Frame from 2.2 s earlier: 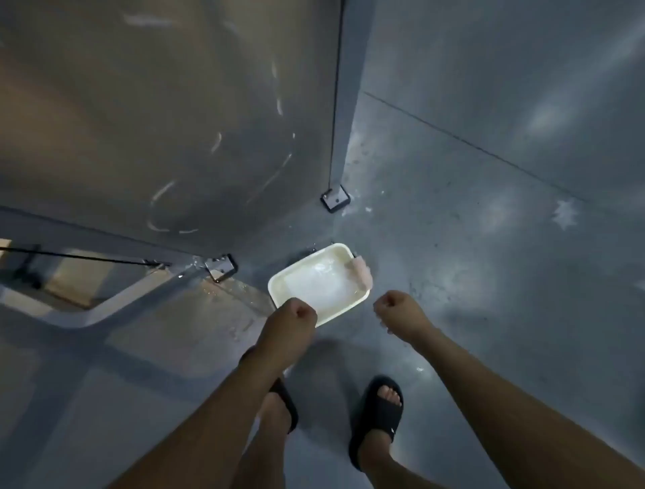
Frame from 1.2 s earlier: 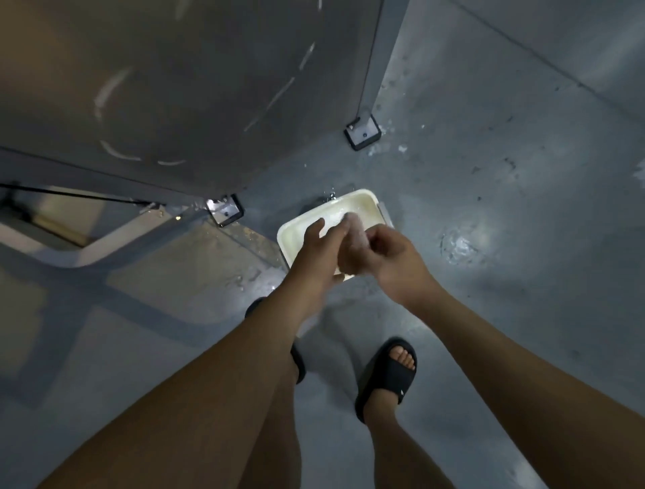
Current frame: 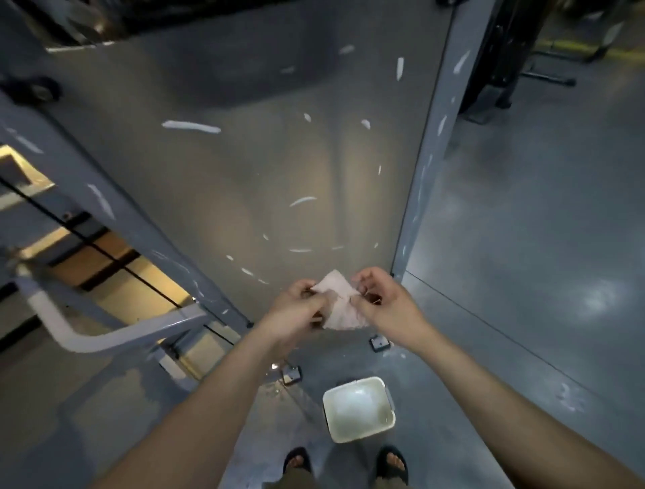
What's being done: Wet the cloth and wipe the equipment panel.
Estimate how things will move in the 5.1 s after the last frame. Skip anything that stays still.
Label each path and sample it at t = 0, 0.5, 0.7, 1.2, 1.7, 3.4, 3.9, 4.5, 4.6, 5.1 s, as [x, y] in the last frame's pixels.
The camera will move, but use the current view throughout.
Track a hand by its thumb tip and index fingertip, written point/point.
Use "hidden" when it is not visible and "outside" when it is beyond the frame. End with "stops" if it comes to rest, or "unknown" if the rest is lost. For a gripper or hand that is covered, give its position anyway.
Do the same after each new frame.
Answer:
small pale pink cloth: [340, 300] [338, 218] [330, 178] [380, 68] [343, 59] [375, 17] [333, 58] [364, 31] [366, 33] [291, 77]
left hand: [336, 298]/[329, 291] [316, 208]/[336, 213] [305, 159]/[330, 163] [257, 51]/outside [247, 49]/outside [247, 56]/outside [237, 56]/outside [191, 39]/outside [174, 48]/outside [162, 83]/[158, 5]
right hand: [354, 299]/[353, 288] [341, 217]/[342, 215] [333, 183]/[327, 164] [402, 75]/[390, 37] [347, 65]/[346, 50] [373, 13]/[366, 19] [329, 46]/[325, 73] outside [391, 9]/outside [282, 74]/[280, 76]

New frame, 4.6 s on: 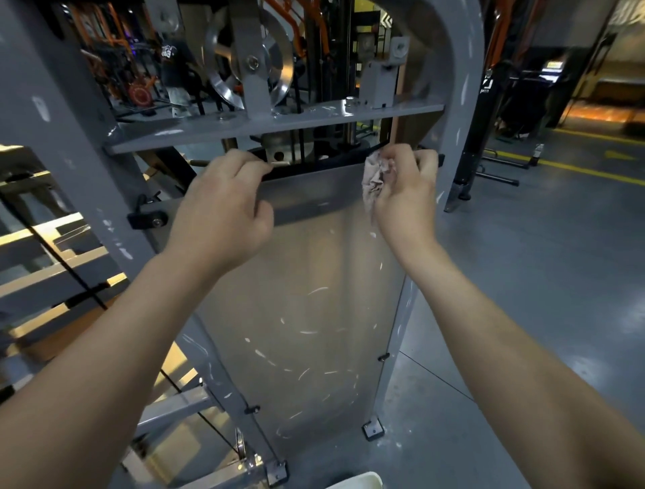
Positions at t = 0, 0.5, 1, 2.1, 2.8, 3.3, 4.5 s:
small pale pink cloth: [375, 181] [322, 208] [337, 191] [309, 199] [341, 202] [346, 220] [324, 255]
left hand: [257, 198]/[261, 164] [242, 217]/[245, 169] [240, 212]/[247, 169] [244, 211]/[249, 169] [244, 212]/[249, 168] [278, 221]/[284, 169] [280, 216]/[279, 170]
right hand: [396, 178]/[383, 155] [324, 211]/[321, 211] [341, 199]/[335, 186] [313, 206]/[307, 206] [341, 209]/[333, 204] [350, 226]/[346, 211] [333, 262]/[327, 263]

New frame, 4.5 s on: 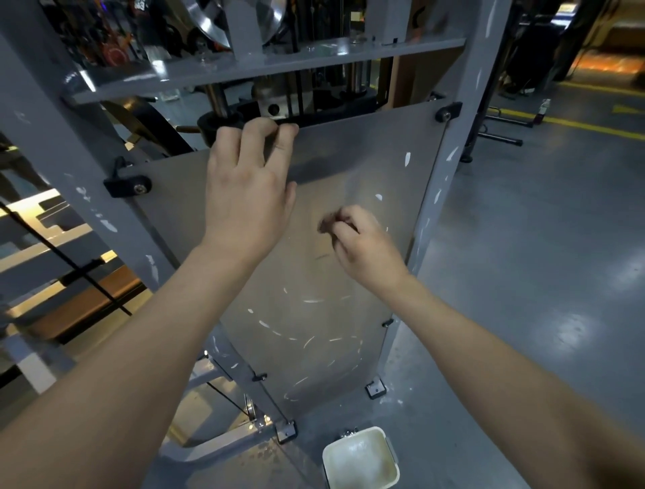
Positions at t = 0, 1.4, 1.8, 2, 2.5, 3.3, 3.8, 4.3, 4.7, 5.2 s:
small pale pink cloth: [329, 222] [415, 215] [428, 171] [444, 158] [410, 185] [400, 175] [410, 160] [411, 158] [414, 144] [410, 164]
left hand: [279, 178]/[275, 124] [320, 177]/[316, 112] [328, 176]/[329, 106] [328, 178]/[329, 106] stops
right hand: [338, 229]/[331, 230] [436, 189]/[423, 173] [446, 160]/[453, 149] [467, 153]/[474, 158] [421, 179]/[425, 179] [406, 180]/[403, 170] [420, 166]/[413, 155] [423, 165]/[415, 156] [424, 143]/[420, 131] [419, 162]/[412, 149]

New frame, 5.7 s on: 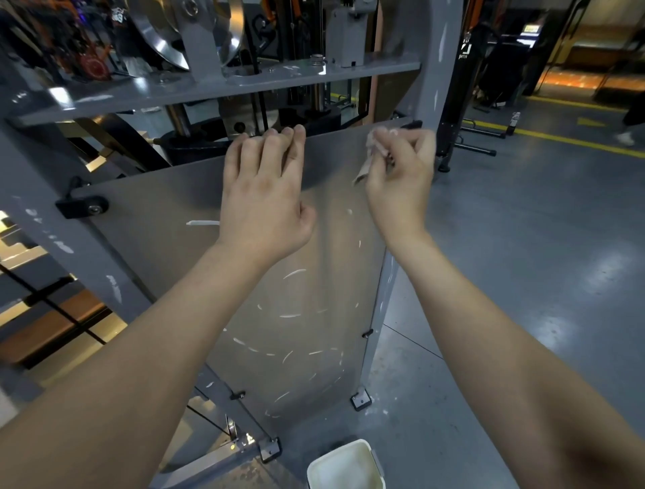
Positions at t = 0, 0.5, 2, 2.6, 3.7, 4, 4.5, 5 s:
small pale pink cloth: [373, 153] [368, 189] [368, 162] [368, 153] [311, 175] [290, 181] [304, 220] [395, 204]
left hand: [296, 199]/[288, 127] [297, 199]/[289, 128] [224, 210]/[212, 147] [227, 226]/[212, 150] [236, 226]/[215, 151] stops
right hand: [385, 153]/[379, 139] [375, 184]/[366, 179] [370, 163]/[366, 160] [378, 151]/[371, 147] [314, 177]/[310, 164] [297, 190]/[289, 176] [312, 216]/[310, 212] [401, 203]/[405, 212]

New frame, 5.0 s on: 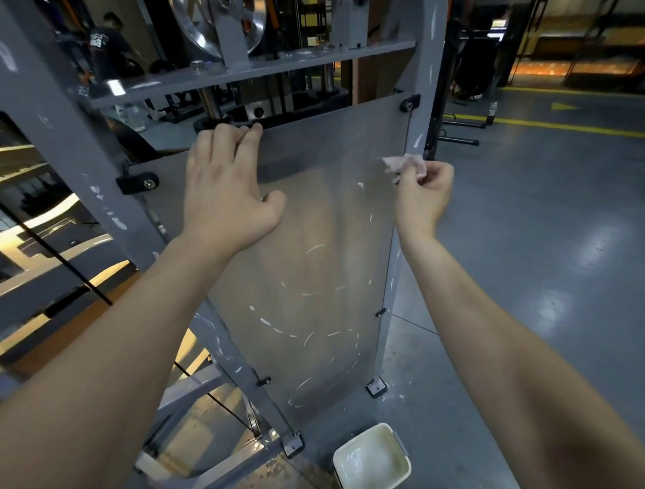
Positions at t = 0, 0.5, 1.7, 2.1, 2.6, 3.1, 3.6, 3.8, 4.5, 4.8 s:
small pale pink cloth: [405, 166] [376, 172] [373, 156] [364, 153] [369, 145] [367, 186] [379, 175] [381, 171] [381, 137] [333, 157]
left hand: [271, 189]/[248, 127] [269, 189]/[246, 126] [250, 192]/[226, 131] [256, 192]/[225, 130] stops
right hand: [410, 165]/[415, 172] [383, 175]/[381, 165] [377, 166]/[378, 152] [374, 153]/[374, 146] [381, 142]/[376, 145] [367, 192]/[366, 184] [379, 190]/[377, 169] [381, 181]/[384, 161] [378, 148]/[381, 137] [335, 184]/[327, 158]

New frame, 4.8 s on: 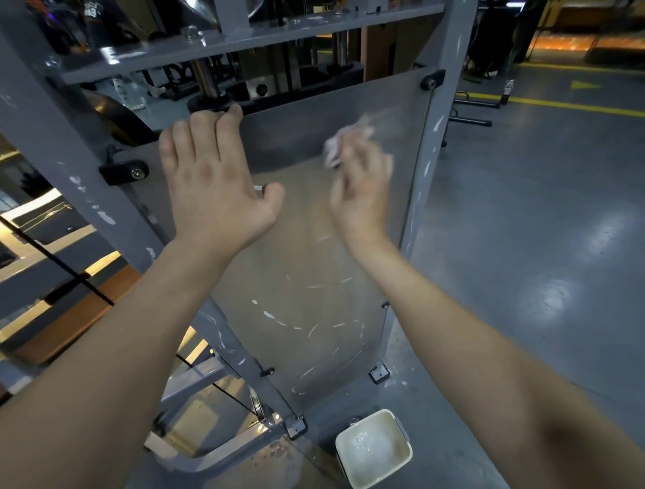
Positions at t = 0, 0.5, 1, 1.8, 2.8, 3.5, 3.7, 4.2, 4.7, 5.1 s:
small pale pink cloth: [345, 142] [324, 158] [331, 181] [278, 242] [253, 174] [236, 185] [232, 198] [220, 193] [213, 191] [224, 188]
left hand: [259, 178]/[222, 114] [258, 182]/[223, 114] [253, 192]/[226, 113] [189, 220]/[161, 132] [189, 223]/[161, 132] [174, 229]/[153, 141] [177, 230]/[154, 141] [170, 233]/[156, 141] stops
right hand: [346, 173]/[338, 144] [309, 174]/[310, 157] [314, 199]/[323, 174] [285, 243]/[271, 240] [272, 173]/[252, 156] [248, 195]/[240, 194] [249, 217]/[242, 220] [237, 194]/[234, 199] [226, 190]/[219, 190] [235, 211]/[226, 202]

